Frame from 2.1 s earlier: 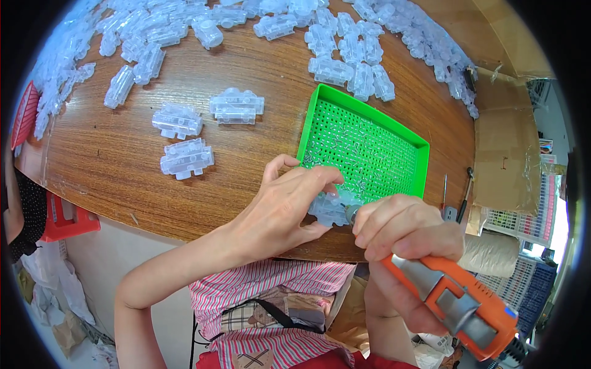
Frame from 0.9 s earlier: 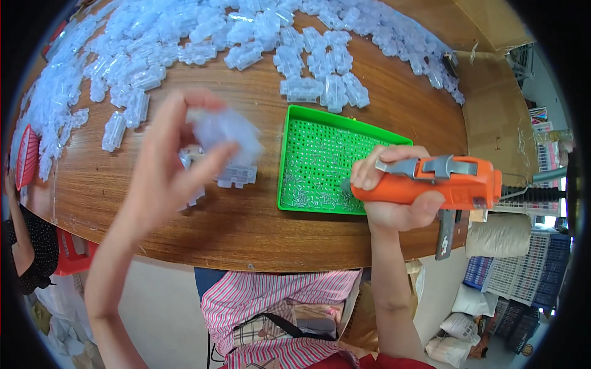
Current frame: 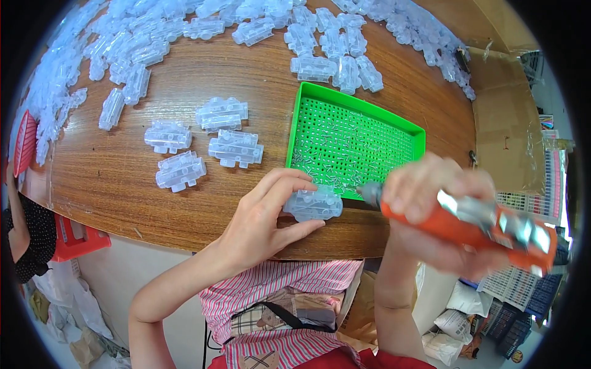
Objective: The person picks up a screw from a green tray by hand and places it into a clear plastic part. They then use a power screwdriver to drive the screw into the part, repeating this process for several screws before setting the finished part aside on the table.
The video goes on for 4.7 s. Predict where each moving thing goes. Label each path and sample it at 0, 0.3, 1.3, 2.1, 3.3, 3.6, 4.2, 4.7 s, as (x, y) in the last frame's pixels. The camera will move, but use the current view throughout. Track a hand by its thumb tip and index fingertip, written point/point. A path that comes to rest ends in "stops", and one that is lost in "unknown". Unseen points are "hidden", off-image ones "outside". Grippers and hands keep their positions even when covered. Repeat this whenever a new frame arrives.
orange power screwdriver: (466, 226) (446, 266) (480, 209) (444, 163) (458, 187) (471, 273) (431, 282) (480, 213)
clear plastic part: (313, 204) (309, 201) (245, 179) (238, 179) stops
clear plastic part: (137, 84) (137, 84) (137, 84) (142, 86) (307, 217) (326, 200) (324, 199) (239, 133)
left hand: (315, 225)/(311, 189) (314, 220)/(309, 186) (269, 195)/(247, 162) (121, 105)/(127, 89) (303, 234)/(305, 192) (314, 216)/(326, 164) (318, 213)/(331, 167) (248, 152)/(245, 107)
right hand: (503, 282)/(457, 183) (455, 345)/(413, 236) (519, 260)/(474, 166) (464, 184)/(400, 128) (483, 225)/(433, 148) (486, 344)/(483, 242) (424, 340)/(381, 219) (516, 265)/(476, 161)

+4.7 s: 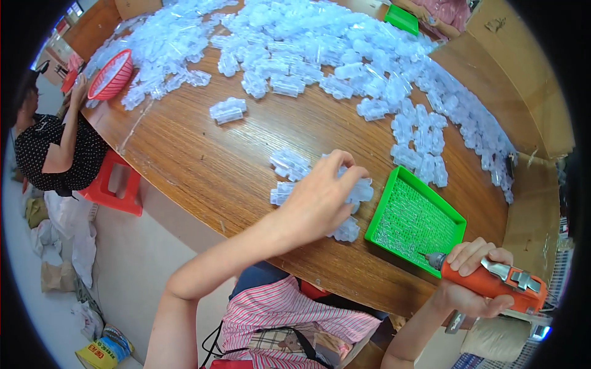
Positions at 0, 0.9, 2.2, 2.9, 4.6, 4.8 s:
orange power screwdriver: (489, 280) (472, 232) (489, 285) (475, 304) (474, 227) (473, 224)
clear plastic part: (228, 111) (347, 278) (370, 256) (396, 257) (392, 264) (391, 262)
left hand: (352, 204)/(366, 173) (347, 273)/(343, 264) (357, 269)/(385, 237) (385, 270)/(416, 215) (379, 275)/(402, 253) (378, 273)/(399, 254)
right hand: (506, 316)/(493, 248) (481, 242)/(451, 201) (502, 328)/(495, 255) (476, 351)/(473, 276) (480, 239)/(450, 198) (478, 233)/(448, 198)

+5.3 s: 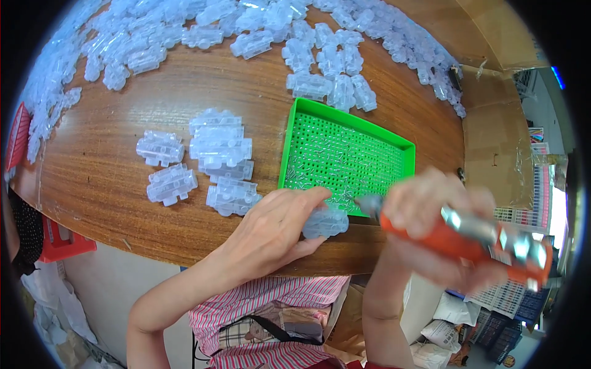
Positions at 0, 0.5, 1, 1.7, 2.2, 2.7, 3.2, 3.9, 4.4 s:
orange power screwdriver: (464, 240) (433, 283) (465, 264) (464, 200) (455, 160) (440, 146) (432, 149) (462, 165) (448, 160)
clear plastic part: (324, 221) (325, 219) (329, 217) (126, 154) stops
clear plastic part: (115, 77) (115, 77) (115, 77) (121, 76) (148, 130) (317, 216) (317, 217) (342, 221) (334, 229)
left hand: (317, 240)/(325, 194) (321, 240)/(328, 191) (319, 236)/(330, 192) (109, 84)/(119, 61) (154, 148)/(156, 91) (313, 235)/(320, 166) (314, 235)/(320, 179) (342, 244)/(354, 197) (332, 250)/(338, 197)
right hand: (499, 295)/(468, 195) (444, 343)/(402, 245) (491, 312)/(468, 212) (479, 212)/(444, 154) (425, 149)/(409, 136) (432, 139)/(390, 119) (446, 153)/(386, 119) (495, 188)/(417, 125) (464, 169)/(402, 127)

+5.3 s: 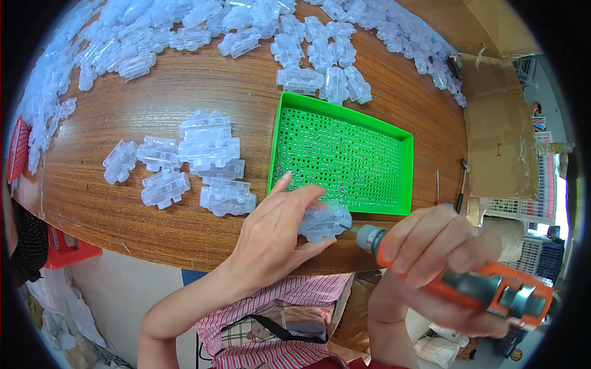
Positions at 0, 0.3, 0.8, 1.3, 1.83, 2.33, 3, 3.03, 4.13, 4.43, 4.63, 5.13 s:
orange power screwdriver: (460, 281) (452, 275) (441, 281) (474, 205) (466, 191) (444, 151) (434, 147) (434, 148) (483, 257) (467, 278) (449, 273) (428, 298)
clear plastic part: (325, 222) (325, 221) (336, 220) (157, 175) (139, 168) stops
clear plastic part: (137, 65) (137, 65) (137, 65) (137, 65) (132, 67) (265, 215) (315, 219) (313, 218) (326, 218) (320, 217) (317, 216) (322, 217)
left hand: (325, 238)/(322, 188) (328, 236)/(326, 190) (332, 235)/(334, 194) (185, 195)/(172, 146) (129, 76)/(127, 48) (225, 166)/(264, 176) (314, 242)/(320, 197) (314, 242)/(319, 195) (295, 237)/(329, 165) (302, 234)/(321, 172) (306, 232)/(319, 171) (310, 229)/(326, 183)
right hand: (486, 350)/(460, 260) (459, 360)/(430, 258) (448, 343)/(409, 236) (503, 231)/(454, 169) (491, 208)/(434, 139) (455, 149)/(394, 116) (436, 143)/(385, 118) (437, 143)/(385, 117) (520, 312)/(507, 225) (495, 341)/(470, 253) (478, 347)/(435, 242) (417, 367)/(386, 255)

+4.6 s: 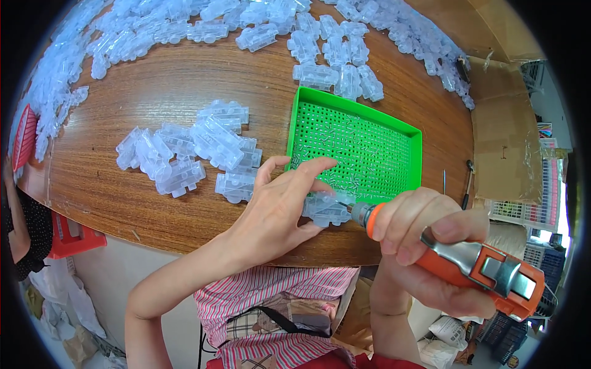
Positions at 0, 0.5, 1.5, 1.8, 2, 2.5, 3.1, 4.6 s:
orange power screwdriver: (457, 261) (439, 284) (483, 208) (474, 183) (458, 165) (447, 151) (451, 162) (454, 269)
clear plastic part: (328, 208) (332, 210) (261, 193) stops
clear plastic part: (207, 31) (207, 31) (200, 35) (197, 36) (229, 84) (327, 216) (326, 214) (333, 208)
left hand: (316, 225)/(332, 164) (321, 221)/(339, 175) (210, 65)/(197, 38) (198, 55)/(189, 27) (222, 116)/(219, 63) (312, 237)/(326, 201) (318, 235)/(327, 177) (320, 224)/(334, 171)
right hand: (483, 336)/(445, 231) (427, 354)/(399, 242) (507, 242)/(457, 165) (500, 211)/(440, 126) (474, 171)/(415, 125) (463, 150)/(406, 115) (478, 178)/(416, 120) (469, 344)/(436, 236)

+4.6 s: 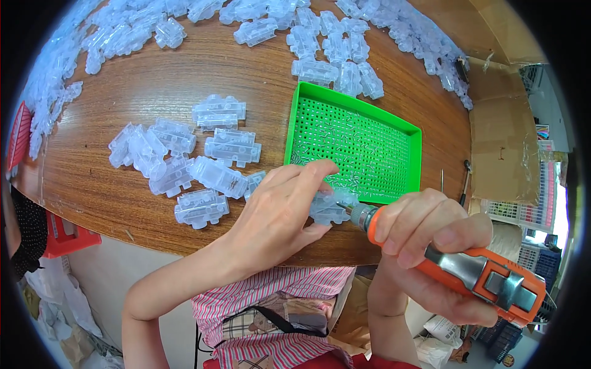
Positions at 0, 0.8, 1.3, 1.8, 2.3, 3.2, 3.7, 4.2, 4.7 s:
orange power screwdriver: (457, 268) (476, 230) (453, 162) (446, 155) (442, 156) (446, 281) (501, 227) (476, 178) (454, 151)
clear plastic part: (331, 206) (348, 218) (332, 208) (341, 207) (334, 205) (334, 204) (244, 149) (196, 137) (196, 137)
clear plastic part: (255, 31) (255, 31) (255, 31) (255, 31) (255, 31) (255, 31) (255, 31) (274, 88) (309, 209)
left hand: (318, 222)/(333, 169) (337, 240)/(353, 202) (316, 224)/(332, 202) (327, 214)/(343, 186) (327, 230)/(342, 165) (331, 226)/(337, 179) (257, 179)/(249, 130) (249, 42)/(265, 39) (291, 217)/(337, 167)
right hand: (472, 342)/(439, 235) (516, 286)/(471, 186) (478, 177)/(418, 128) (467, 159)/(407, 122) (465, 167)/(407, 124) (434, 347)/(402, 242) (530, 274)/(498, 192) (498, 200)/(437, 137) (465, 158)/(407, 115)

